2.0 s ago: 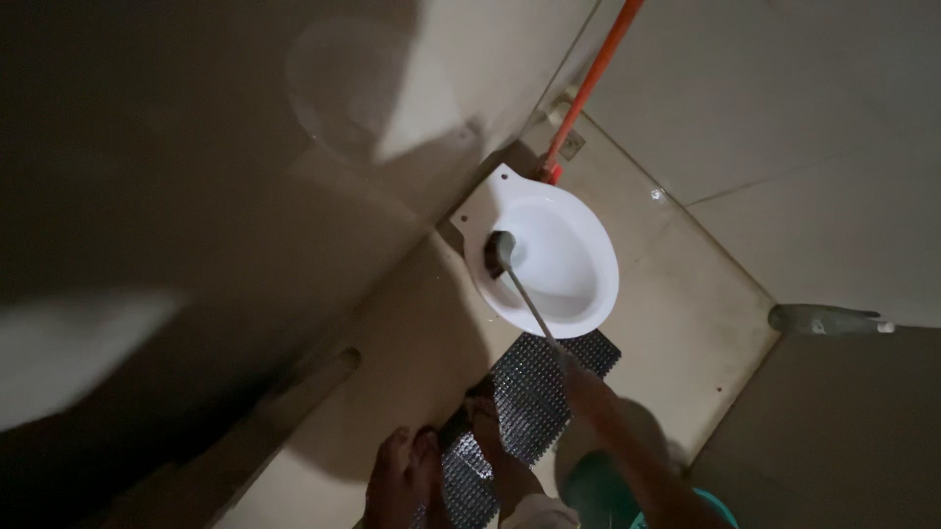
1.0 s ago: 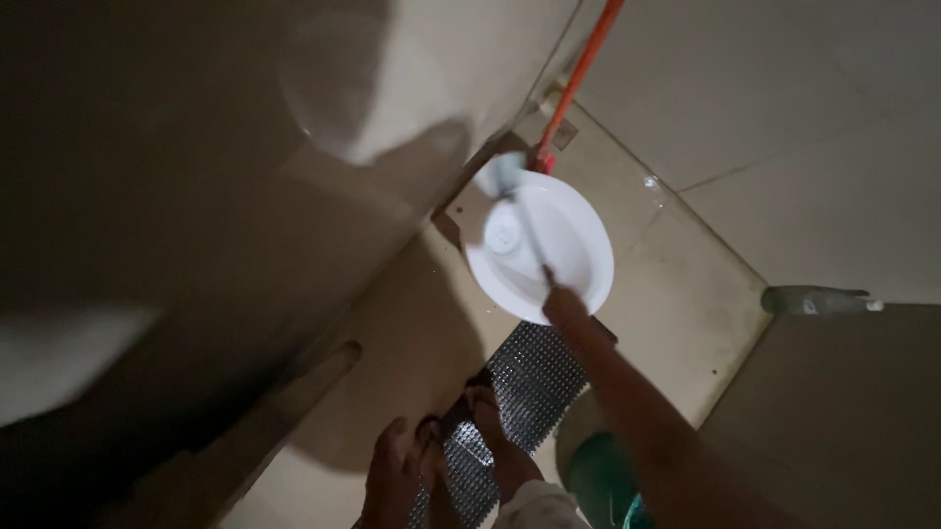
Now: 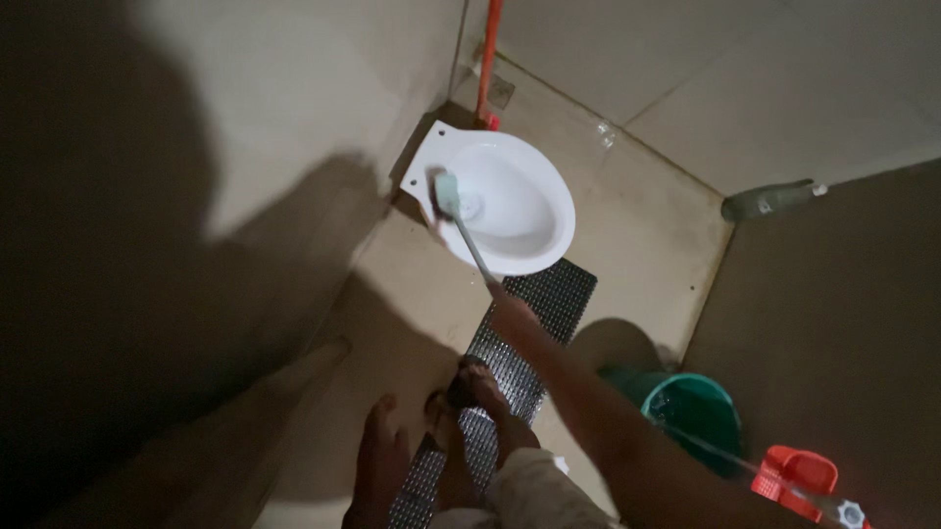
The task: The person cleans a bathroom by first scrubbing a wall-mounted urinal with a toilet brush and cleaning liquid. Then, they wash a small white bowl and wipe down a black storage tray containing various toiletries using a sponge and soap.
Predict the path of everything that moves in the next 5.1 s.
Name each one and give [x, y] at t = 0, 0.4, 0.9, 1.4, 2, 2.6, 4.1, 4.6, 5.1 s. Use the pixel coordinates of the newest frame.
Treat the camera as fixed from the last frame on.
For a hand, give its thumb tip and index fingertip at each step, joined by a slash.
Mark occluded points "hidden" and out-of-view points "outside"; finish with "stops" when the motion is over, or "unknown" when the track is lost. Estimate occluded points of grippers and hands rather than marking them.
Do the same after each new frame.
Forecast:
light blue toilet brush: [470, 245] [604, 282] [528, 262] [502, 239] [495, 230] [481, 240] [501, 243] [505, 243] [495, 207]
left hand: [402, 426]/[389, 398] [406, 426]/[396, 396] [388, 440]/[373, 419] [395, 456]/[378, 431] [388, 456]/[379, 430] [390, 446]/[379, 425] [383, 423]/[372, 400] stops
right hand: [499, 314]/[499, 287] [625, 338]/[623, 317] [549, 287]/[546, 270] [540, 272]/[532, 251] [533, 255]/[526, 237] [537, 282]/[508, 252] [529, 252]/[512, 252] [518, 278]/[521, 273] [501, 244]/[494, 252]

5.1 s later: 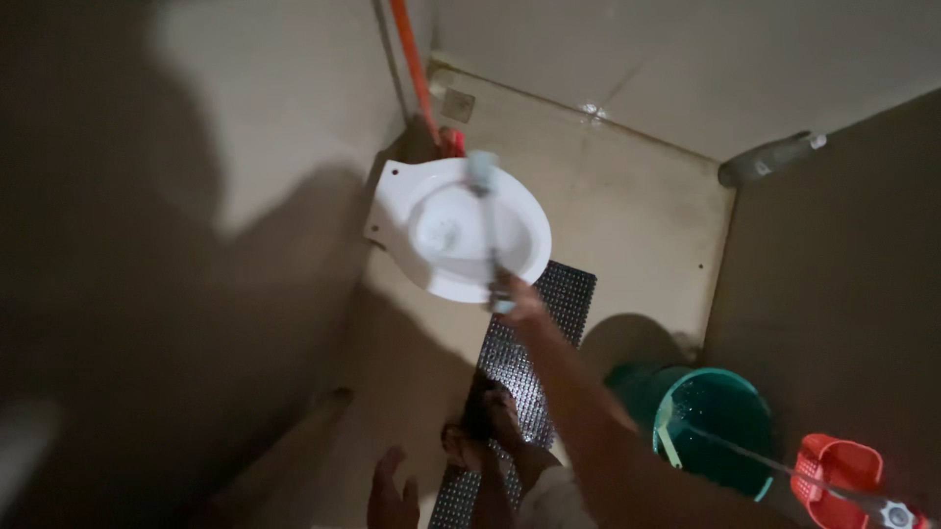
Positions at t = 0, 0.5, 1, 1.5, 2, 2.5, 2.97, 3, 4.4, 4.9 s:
light blue toilet brush: [491, 235] [544, 269] [453, 312] [554, 311] [428, 309] [526, 349] [572, 332] [574, 330] [567, 364] [607, 354]
light green water dipper: [665, 419] [665, 419] [665, 419] [665, 419] [665, 419] [665, 419] [665, 419] [665, 419] [627, 410] [682, 398]
left hand: [412, 479]/[396, 450] [412, 477]/[402, 447] [414, 477]/[404, 445] [415, 473]/[409, 443] [410, 473]/[400, 446] [466, 447]/[468, 418] [561, 408]/[561, 413] [561, 404]/[563, 413] [551, 395]/[541, 383] [594, 385]/[591, 378]
right hand: [504, 272]/[500, 279] [555, 305]/[551, 313] [487, 369]/[482, 368] [578, 368]/[576, 359] [456, 362]/[457, 353] [550, 405]/[550, 393] [581, 405]/[580, 393] [581, 409]/[582, 396] [631, 435]/[633, 434] [684, 442]/[679, 435]

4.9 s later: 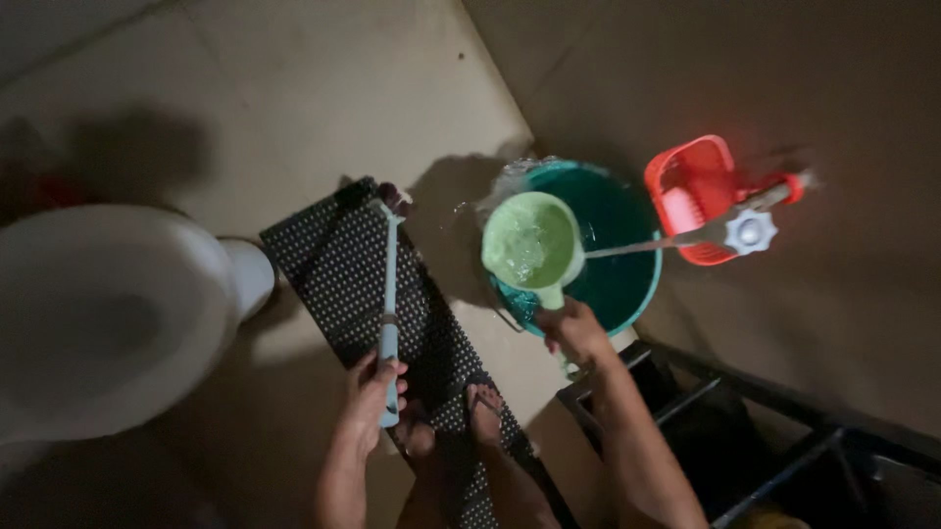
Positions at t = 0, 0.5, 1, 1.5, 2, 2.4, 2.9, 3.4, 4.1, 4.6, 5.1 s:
light blue toilet brush: [390, 306] [355, 327] [346, 327] [339, 325] [316, 322] [379, 348] [610, 424] [865, 447] [850, 409] [863, 428] [866, 429]
light green water dipper: [532, 245] [483, 197] [441, 198] [456, 220] [356, 157] [537, 254] [557, 228] stops
left hand: [397, 359]/[396, 347] [371, 363]/[374, 355] [377, 362]/[374, 356] [361, 361]/[369, 362] [341, 361]/[347, 366] [368, 380]/[372, 381] [562, 421]/[566, 427] [751, 398]/[750, 400] [767, 365]/[767, 378] [793, 364]/[771, 374] [796, 375]/[784, 372]
right hand: [546, 315]/[540, 307] [478, 273]/[478, 272] [437, 284]/[431, 275] [452, 306]/[448, 295] [397, 282]/[403, 231] [524, 311]/[517, 302] [690, 424]/[694, 403] [844, 474]/[865, 475] [836, 421]/[856, 425] stops

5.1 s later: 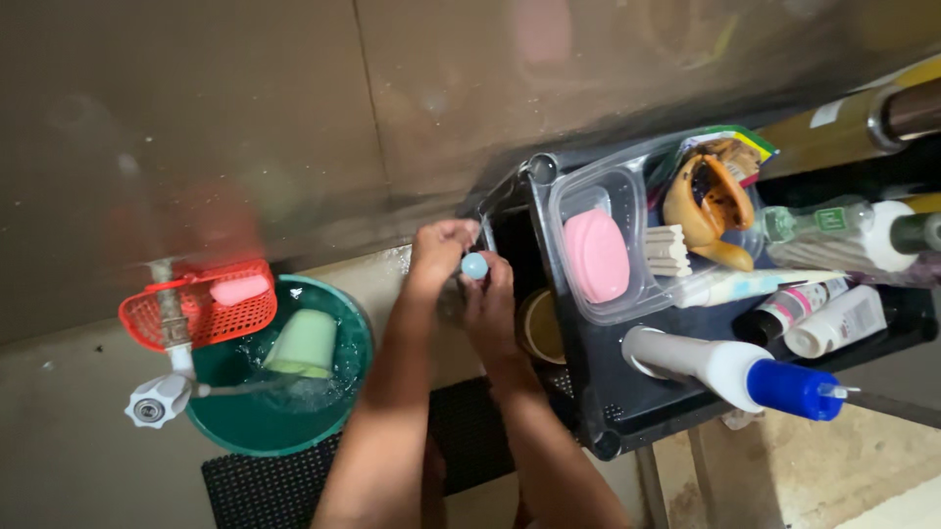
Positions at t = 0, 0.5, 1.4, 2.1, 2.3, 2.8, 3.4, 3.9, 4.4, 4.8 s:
light blue toilet brush: [466, 279] [474, 266] [480, 252] [492, 240] [492, 251] [508, 284] stops
white bottle with blue pump: [728, 369] [728, 369] [728, 369] [728, 369] [728, 369] [728, 369] [728, 369] [687, 405] [587, 474] [588, 450]
small white bowl: hidden hidden hidden hidden hidden hidden [748, 439] [891, 513] [758, 438] [817, 493]
round yellow sponge: hidden hidden hidden hidden hidden hidden [687, 407] [765, 439] [628, 347] [638, 365]
left hand: [470, 231]/[471, 232] [491, 236]/[487, 240] [481, 216]/[470, 214] [471, 241]/[468, 221] [478, 261]/[461, 222] [518, 353]/[511, 318] [771, 449]/[745, 349] [745, 461]/[711, 387] [649, 526]/[600, 452] [616, 516]/[564, 454]
right hand: [467, 279]/[481, 255] [475, 268]/[489, 249] [477, 256]/[488, 232] [474, 248]/[493, 222] [461, 341]/[476, 313] [635, 357]/[628, 342] [713, 398]/[703, 384] [831, 465]/[799, 432] [689, 349]/[689, 321] [685, 373]/[686, 344]

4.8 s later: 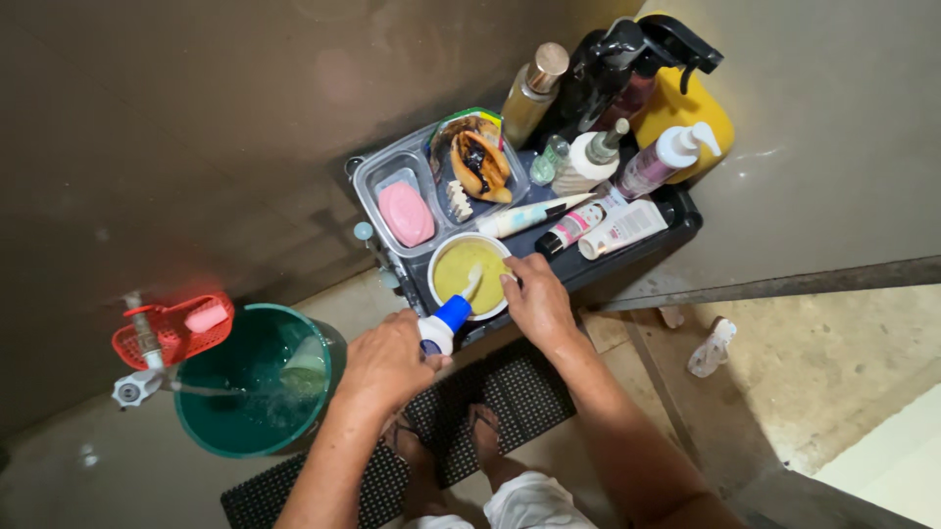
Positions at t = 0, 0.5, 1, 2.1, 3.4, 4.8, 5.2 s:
white bottle with blue pump: [435, 334] [429, 344] [401, 351] [397, 340] [424, 286] [686, 140] [633, 172]
small white bowl: [470, 276] [474, 279] [503, 261] stops
round yellow sponge: [469, 276] [469, 276] [495, 278] [496, 266] [456, 259] stops
white ridged soap bar: [459, 201] [459, 201] [459, 201] [459, 201] [524, 198] [507, 228] hidden
left hand: [445, 361]/[411, 332] [435, 369]/[409, 331] [420, 357]/[384, 299] [416, 340]/[322, 286] [446, 282]/[415, 268] [703, 151]/[700, 108] [638, 194]/[623, 149]
right hand: [502, 278]/[503, 261] [495, 276]/[496, 259] [498, 294]/[487, 253] [501, 280]/[486, 267] [525, 208]/[539, 185] [489, 263]/[486, 240] [493, 257]/[490, 228]

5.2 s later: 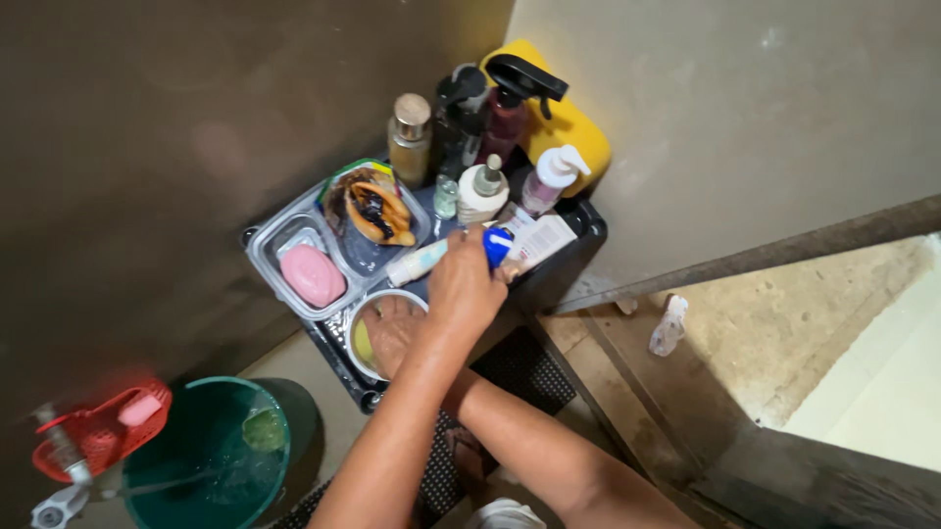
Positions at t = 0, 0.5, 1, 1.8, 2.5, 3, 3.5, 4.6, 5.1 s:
white bottle with blue pump: [494, 250] [493, 270] [464, 308] stops
round yellow sponge: [370, 336] [370, 336] [370, 336] [387, 307] [393, 310] [375, 322] [413, 325] [404, 312] [421, 333]
white ridged soap bar: hidden hidden hidden [387, 319] [390, 313] [361, 342] [441, 312] hidden hidden
left hand: [502, 271]/[479, 229] [537, 239]/[535, 213] [407, 304]/[399, 277] [376, 344]/[350, 312] [385, 335]/[372, 306] [360, 330]/[362, 312] [367, 339]/[368, 319] [396, 327]/[409, 314] [395, 338]/[407, 324]
right hand: [383, 347]/[376, 319] [378, 367]/[364, 320] [363, 362]/[351, 340] [376, 324]/[372, 307] [376, 321]/[370, 301] [361, 347]/[357, 323] [435, 291]/[419, 286] [398, 330]/[390, 311] [399, 309]/[389, 304]

